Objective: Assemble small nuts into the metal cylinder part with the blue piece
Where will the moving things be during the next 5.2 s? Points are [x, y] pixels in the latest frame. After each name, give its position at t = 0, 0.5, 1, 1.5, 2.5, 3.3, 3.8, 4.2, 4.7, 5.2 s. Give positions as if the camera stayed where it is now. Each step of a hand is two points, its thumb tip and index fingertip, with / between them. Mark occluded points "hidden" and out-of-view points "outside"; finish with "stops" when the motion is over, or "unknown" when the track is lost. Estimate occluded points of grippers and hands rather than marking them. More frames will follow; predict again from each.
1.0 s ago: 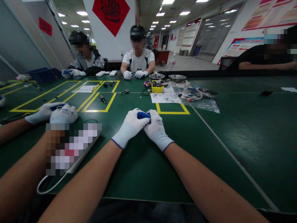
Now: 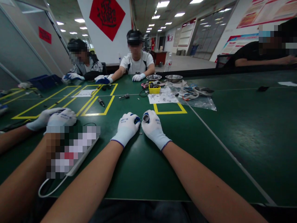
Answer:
left hand: [139, 122]/[139, 120] [140, 122]/[140, 120] [140, 121]/[140, 120] [139, 120]/[139, 119] [141, 114]/[141, 111] [145, 116]/[145, 112] [143, 114]/[141, 112] [144, 116]/[143, 113] [144, 117]/[144, 114] [147, 119]/[146, 119]

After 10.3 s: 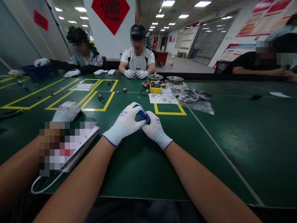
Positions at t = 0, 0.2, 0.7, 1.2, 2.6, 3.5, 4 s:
left hand: [145, 120]/[145, 117] [136, 111]/[138, 106] [138, 123]/[138, 122] [132, 117]/[134, 114] [139, 125]/[139, 123] [139, 119]/[141, 118] [142, 120]/[144, 120]
right hand: [140, 122]/[143, 120] [142, 121]/[143, 119] [141, 121]/[142, 119] [142, 121]/[142, 119] [145, 117]/[146, 116] stops

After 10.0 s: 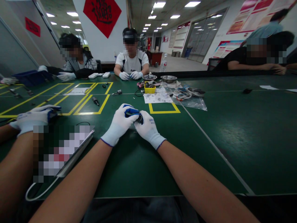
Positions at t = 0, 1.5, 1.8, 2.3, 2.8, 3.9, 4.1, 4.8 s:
left hand: [138, 116]/[137, 114] [137, 117]/[137, 115] [137, 114]/[137, 110] [138, 114]/[138, 109] [141, 119]/[141, 118] [140, 123]/[140, 124] [139, 122]/[140, 122] [139, 121]/[137, 121]

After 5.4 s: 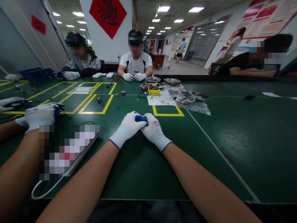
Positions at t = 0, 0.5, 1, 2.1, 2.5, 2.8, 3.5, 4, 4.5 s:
left hand: [145, 123]/[143, 123] [146, 121]/[151, 121] [145, 123]/[148, 123] [145, 123]/[147, 123] [144, 123]/[147, 124] [146, 122]/[149, 122] [147, 122]/[148, 124] stops

